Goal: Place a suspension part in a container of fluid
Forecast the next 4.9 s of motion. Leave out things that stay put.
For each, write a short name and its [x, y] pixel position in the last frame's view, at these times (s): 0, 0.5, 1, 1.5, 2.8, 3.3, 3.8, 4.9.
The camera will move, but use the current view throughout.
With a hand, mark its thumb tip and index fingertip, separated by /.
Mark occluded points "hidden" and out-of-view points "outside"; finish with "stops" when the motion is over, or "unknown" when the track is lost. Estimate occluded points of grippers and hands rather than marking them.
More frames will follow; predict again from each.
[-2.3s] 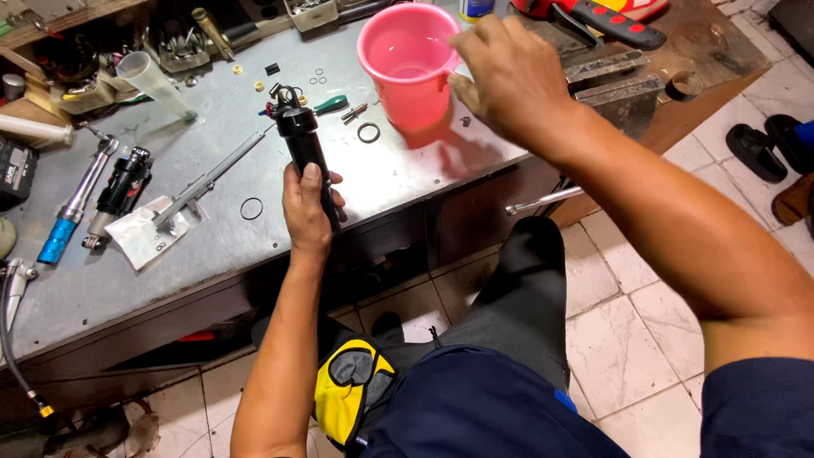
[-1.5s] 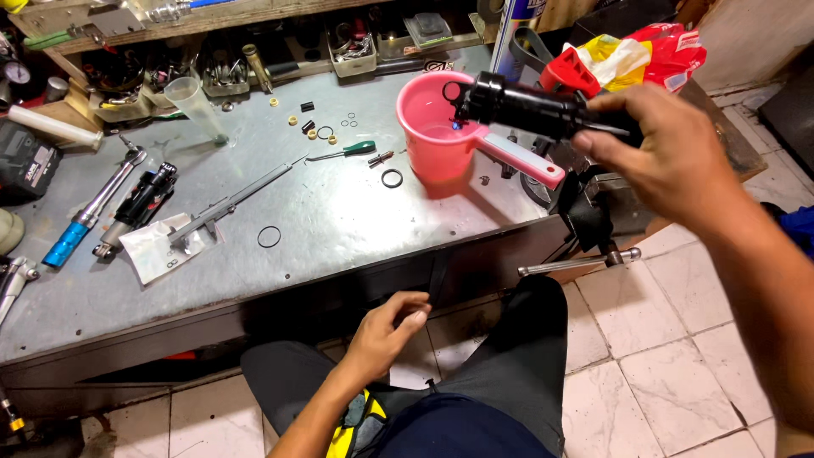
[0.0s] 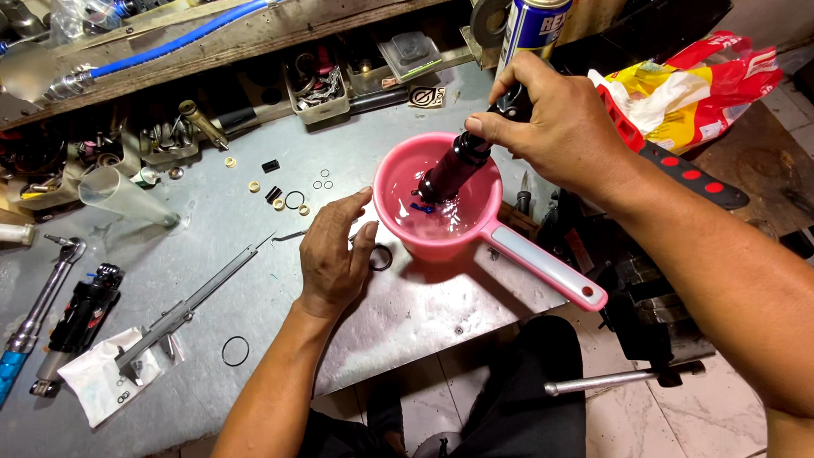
black shock absorber with blue lever: [467, 153] [460, 154] [460, 167] [462, 169] [456, 170] [457, 168] [458, 164] [461, 163]
left hand: [370, 224]/[368, 195] [375, 225]/[368, 194] [388, 238]/[376, 193] [390, 239]/[375, 195] [394, 238]/[376, 195] [394, 239]/[375, 194] [386, 235]/[376, 196] [405, 166]/[388, 183]
right hand: [468, 123]/[497, 105] [466, 120]/[493, 104] [458, 138]/[484, 117] [457, 144]/[484, 121] [457, 139]/[480, 125] [459, 138]/[485, 124] [460, 130]/[490, 119] [456, 134]/[495, 117]

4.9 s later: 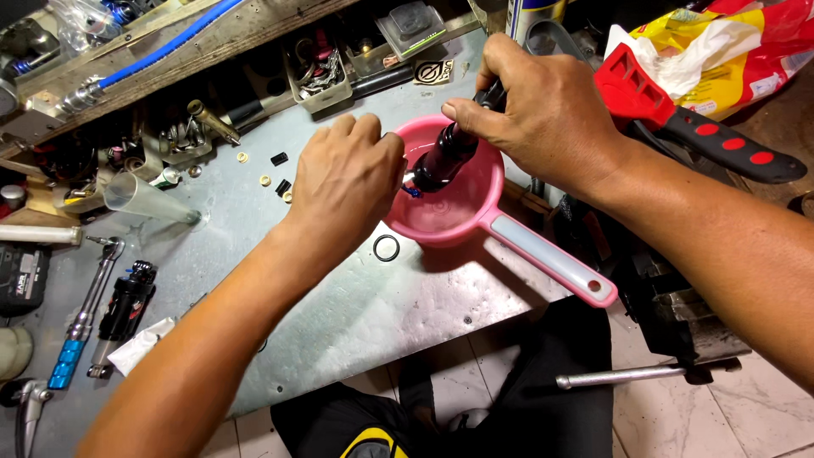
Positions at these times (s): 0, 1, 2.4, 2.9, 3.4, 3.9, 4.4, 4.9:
black shock absorber with blue lever: [457, 141] [428, 137] [378, 161] [376, 162] [380, 164] [369, 161] stops
left hand: [399, 148]/[382, 167] [437, 137]/[420, 110] [375, 142]/[341, 117] [377, 143]/[348, 116] [377, 149]/[351, 123] [359, 135]/[325, 114] [361, 141]/[333, 117] [361, 150]/[334, 126]
right hand: [449, 109]/[490, 88] [433, 107]/[436, 64] [471, 172]/[464, 149] [455, 174]/[461, 159] [443, 164]/[452, 157] [454, 172]/[444, 152] [435, 170]/[448, 162] [434, 149]/[443, 153]

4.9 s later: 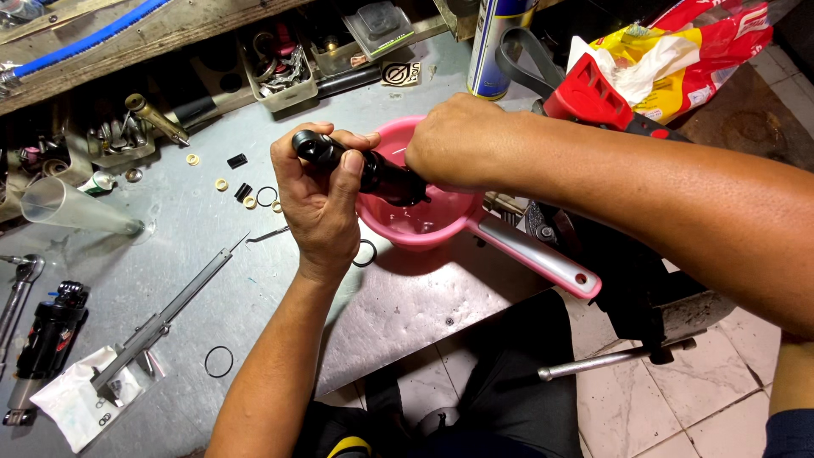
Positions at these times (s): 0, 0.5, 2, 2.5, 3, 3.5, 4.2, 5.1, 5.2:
left hand: [354, 154]/[324, 129] [367, 163]/[341, 138] [370, 165]/[346, 142] [358, 163]/[334, 141] [365, 160]/[336, 138] [356, 150]/[324, 128] [359, 148]/[330, 127] [364, 157]/[336, 133] [365, 157]/[337, 133]
right hand: [418, 153]/[427, 157] [437, 145]/[436, 138] [438, 116]/[442, 111] [438, 157]/[423, 157] [436, 171]/[425, 161] [427, 187]/[405, 162] [440, 177]/[441, 172] [447, 160]/[432, 149] [448, 160]/[431, 148]

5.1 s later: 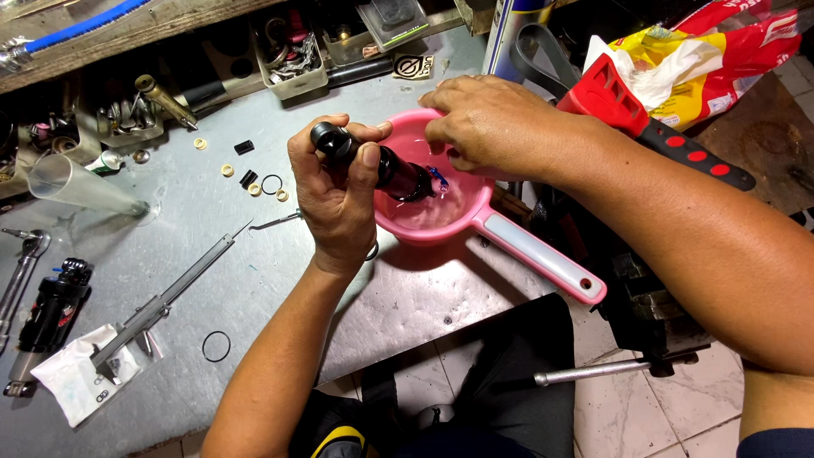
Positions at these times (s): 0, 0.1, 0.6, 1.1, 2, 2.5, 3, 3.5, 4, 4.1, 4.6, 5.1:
left hand: [369, 151]/[342, 125] [370, 150]/[343, 125] [372, 156]/[346, 131] [371, 154]/[346, 131] [366, 144]/[334, 125] [352, 125]/[321, 110] [357, 133]/[335, 116] [367, 145]/[346, 124] [373, 151]/[352, 130] [378, 153]/[357, 130] [382, 158]/[364, 135] [382, 158]/[366, 137]
right hand: [455, 158]/[440, 145] [456, 158]/[439, 145] [457, 148]/[447, 145] [456, 148]/[448, 146] [457, 187]/[437, 164] [457, 164]/[437, 158] [448, 169]/[448, 166] [435, 168]/[442, 169] [428, 157]/[446, 161] [425, 155]/[443, 160] [430, 152]/[450, 157] [452, 147]/[446, 152]

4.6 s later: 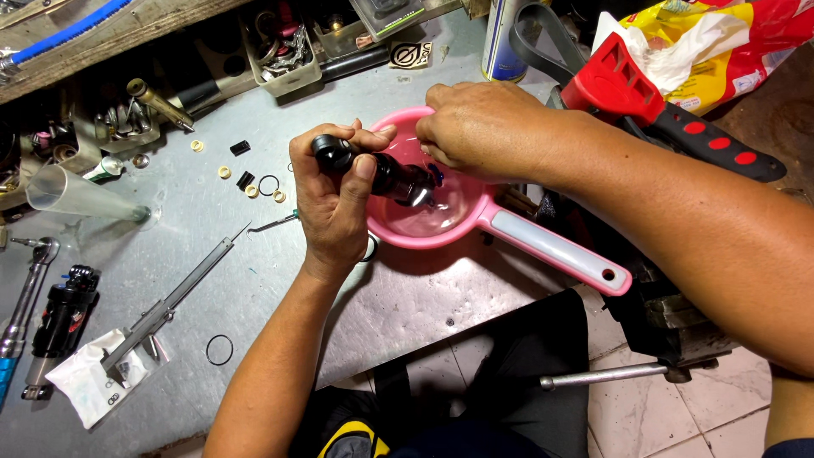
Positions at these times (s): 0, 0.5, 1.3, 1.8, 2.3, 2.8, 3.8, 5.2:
right hand: [425, 149]/[447, 153] [448, 142]/[443, 147] [451, 158]/[440, 167] [438, 158]/[432, 155] [446, 156]/[425, 157] [448, 159]/[428, 165] [448, 162]/[425, 170] [446, 163]/[439, 165]

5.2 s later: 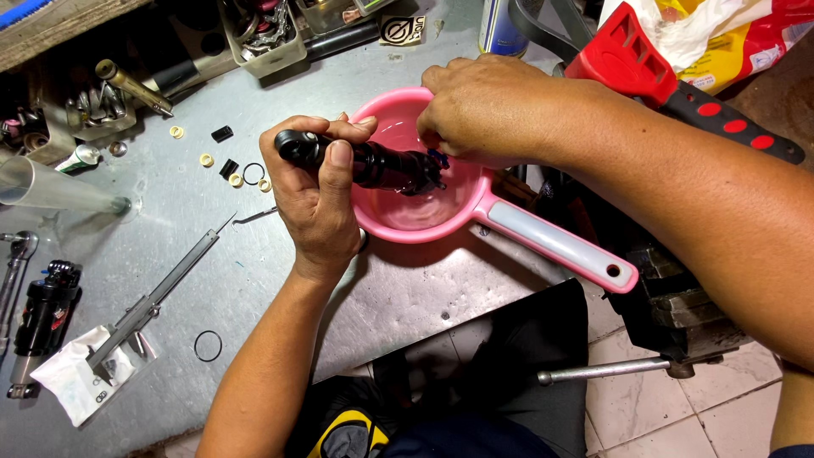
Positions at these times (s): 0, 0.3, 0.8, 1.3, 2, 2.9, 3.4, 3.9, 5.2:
left hand: [339, 145]/[321, 130] [342, 145]/[323, 129] [343, 145]/[325, 130] [344, 146]/[326, 130] [344, 146]/[329, 130] [348, 144]/[332, 127] [353, 144]/[339, 126] stops

